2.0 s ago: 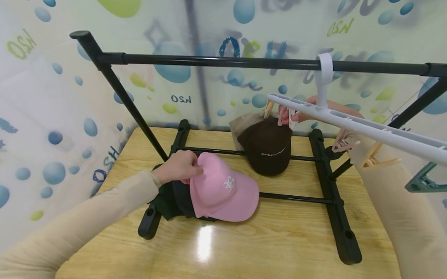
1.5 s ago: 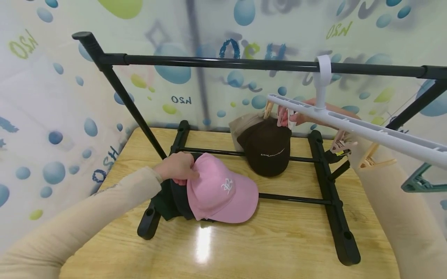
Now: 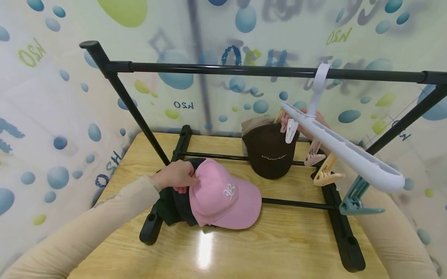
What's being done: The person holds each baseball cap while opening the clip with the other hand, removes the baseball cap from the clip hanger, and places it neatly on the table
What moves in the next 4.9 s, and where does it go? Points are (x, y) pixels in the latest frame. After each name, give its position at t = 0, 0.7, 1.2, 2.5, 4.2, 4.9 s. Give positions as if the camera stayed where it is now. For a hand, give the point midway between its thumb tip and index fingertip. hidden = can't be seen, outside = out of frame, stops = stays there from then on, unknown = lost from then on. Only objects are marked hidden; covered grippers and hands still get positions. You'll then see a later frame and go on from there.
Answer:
pink baseball cap: (222, 195) (218, 204) stops
dark brown baseball cap: (271, 150) (271, 150) (271, 150) (259, 163) (254, 170) (258, 187)
white clip hanger: (324, 136) (335, 134) hidden (342, 124) (341, 129) (342, 129)
left hand: (190, 184) (193, 167) (229, 153) (260, 148) (267, 141) (250, 159)
right hand: (293, 122) (279, 117) unknown

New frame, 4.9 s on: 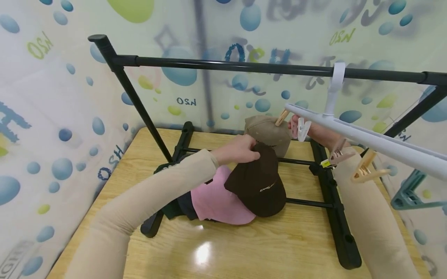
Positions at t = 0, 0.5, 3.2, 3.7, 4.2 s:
dark brown baseball cap: (258, 182) (246, 191) (240, 194) stops
left hand: (251, 155) (225, 167) (205, 171) (206, 161) (214, 143)

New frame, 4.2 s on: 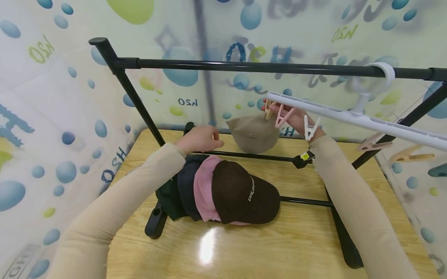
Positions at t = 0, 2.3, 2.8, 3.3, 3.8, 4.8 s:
beige baseball cap: (254, 133) (256, 147) (257, 144) (265, 143) (261, 140) (277, 157)
white clip hanger: hidden (369, 120) (374, 119) (382, 122) (389, 125) (374, 118)
left hand: (216, 144) (248, 131) (243, 128) (243, 124) (251, 120) (281, 130)

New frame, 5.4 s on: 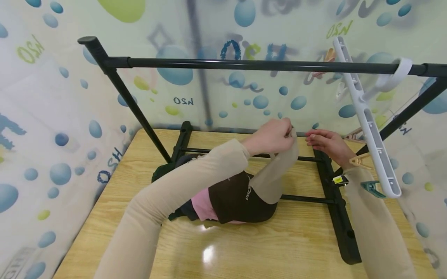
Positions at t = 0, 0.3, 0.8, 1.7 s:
beige baseball cap: (275, 169) (286, 170) (271, 187) (254, 193)
left hand: (285, 138) (284, 145) (256, 167) (230, 171)
right hand: (305, 135) (305, 135) (303, 138) (299, 143)

